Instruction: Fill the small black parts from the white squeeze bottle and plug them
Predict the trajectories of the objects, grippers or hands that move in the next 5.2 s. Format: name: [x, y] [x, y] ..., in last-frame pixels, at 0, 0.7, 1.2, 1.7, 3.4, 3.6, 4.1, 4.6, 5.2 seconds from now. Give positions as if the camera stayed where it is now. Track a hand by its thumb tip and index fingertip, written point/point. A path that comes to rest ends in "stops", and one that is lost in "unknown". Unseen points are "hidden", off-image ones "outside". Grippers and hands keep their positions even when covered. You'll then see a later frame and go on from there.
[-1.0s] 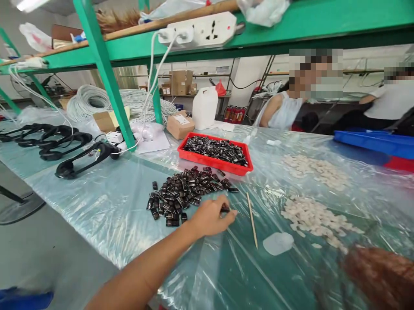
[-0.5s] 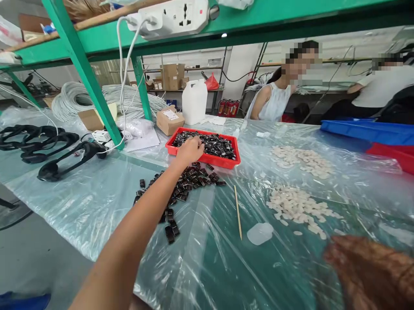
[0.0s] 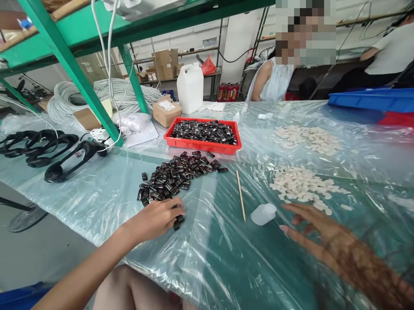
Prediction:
white squeeze bottle: [263, 214] [279, 226] [276, 233] hidden [291, 242] [292, 242] [294, 241] [296, 240] [293, 250]
small black plastic part: [179, 220] [233, 207] [237, 215] [242, 217] [242, 222] [243, 229] [242, 230] [243, 223] [245, 224]
left hand: [175, 218]/[183, 217] [236, 213]/[237, 207] [237, 216]/[240, 212] [239, 218]/[245, 215] [237, 222]/[242, 218] [240, 230]/[241, 224] [244, 232]/[241, 230] [241, 223]/[246, 221] [241, 222]/[247, 219]
right hand: [285, 222]/[279, 209] [274, 229]/[274, 214] [278, 239]/[271, 217] unknown

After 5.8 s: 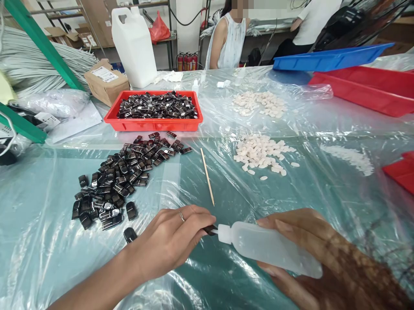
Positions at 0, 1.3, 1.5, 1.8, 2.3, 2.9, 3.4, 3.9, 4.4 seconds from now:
white squeeze bottle: [270, 248] [287, 252] [289, 200] [229, 192] stops
small black plastic part: [210, 230] [210, 228] [209, 226] [204, 222] [203, 220] [206, 225] [205, 225] [220, 240] [218, 238]
white oval plug: hidden hidden hidden hidden hidden hidden hidden [243, 239] [230, 244]
left hand: [204, 226]/[213, 220] [204, 227]/[210, 220] [206, 228]/[210, 220] [205, 227]/[209, 215] [206, 227]/[208, 215] [206, 229]/[212, 221] [206, 230]/[210, 223] [221, 246]/[227, 238] [222, 243]/[228, 238]
right hand: [265, 249]/[270, 213] [279, 258]/[283, 233] [271, 206]/[287, 180] [228, 203]/[226, 188] [240, 195]/[236, 170] [263, 171]/[253, 166] [257, 170]/[249, 172] [256, 239]/[243, 245] [242, 246]/[225, 242]

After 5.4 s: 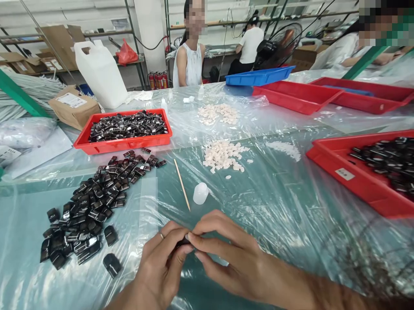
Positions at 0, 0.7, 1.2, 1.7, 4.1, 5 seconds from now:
small black plastic part: [185, 240] [182, 234] [176, 231] [176, 229] [195, 262] hidden
left hand: [191, 248]/[196, 253] [182, 239]/[184, 236] [175, 236]/[177, 233] [175, 235]/[177, 231] [184, 267]/[195, 269] [144, 131]/[145, 130]

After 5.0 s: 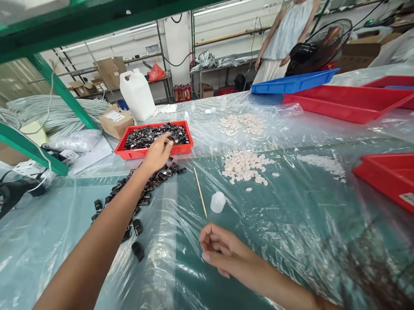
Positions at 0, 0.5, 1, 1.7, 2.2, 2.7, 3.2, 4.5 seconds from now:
white squeeze bottle: [218, 202] [218, 202] [218, 202] [215, 211] [213, 217] [215, 223] [217, 233] [220, 237]
small black plastic part: [137, 226] [137, 226] [142, 226] [183, 219] [179, 218] [182, 219] [187, 224] [190, 228]
left hand: [170, 142]/[170, 141] [150, 184]/[155, 183] [138, 230]/[142, 224] [183, 221]/[188, 214] [179, 221]/[185, 215] [180, 221]/[184, 217] [184, 224]/[187, 220] [188, 229]/[190, 226]
right hand: [200, 263]/[203, 249] [233, 214]/[236, 213] [226, 211]/[223, 199] [216, 217]/[216, 208] [214, 224]/[213, 211] [219, 229]/[214, 218] [226, 237]/[214, 226] [231, 241]/[214, 222]

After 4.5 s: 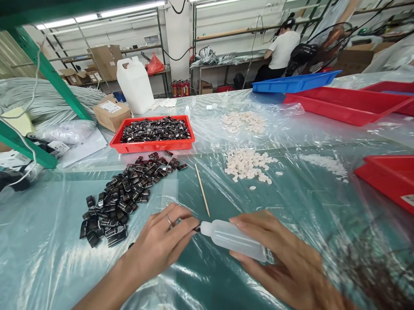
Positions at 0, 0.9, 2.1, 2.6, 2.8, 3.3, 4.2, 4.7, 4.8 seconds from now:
white squeeze bottle: [234, 239] [236, 242] [255, 220] [252, 226] [245, 233] [243, 256] [246, 261] stops
small black plastic part: [197, 228] [198, 230] hidden [199, 230] [199, 233] [199, 235] stops
right hand: [242, 243]/[230, 223] [243, 248]/[235, 215] [252, 229]/[253, 201] [245, 236]/[249, 209] [238, 247]/[239, 220] [249, 265]/[246, 240] [222, 270]/[212, 233] [255, 274]/[245, 252] [254, 274]/[248, 250]

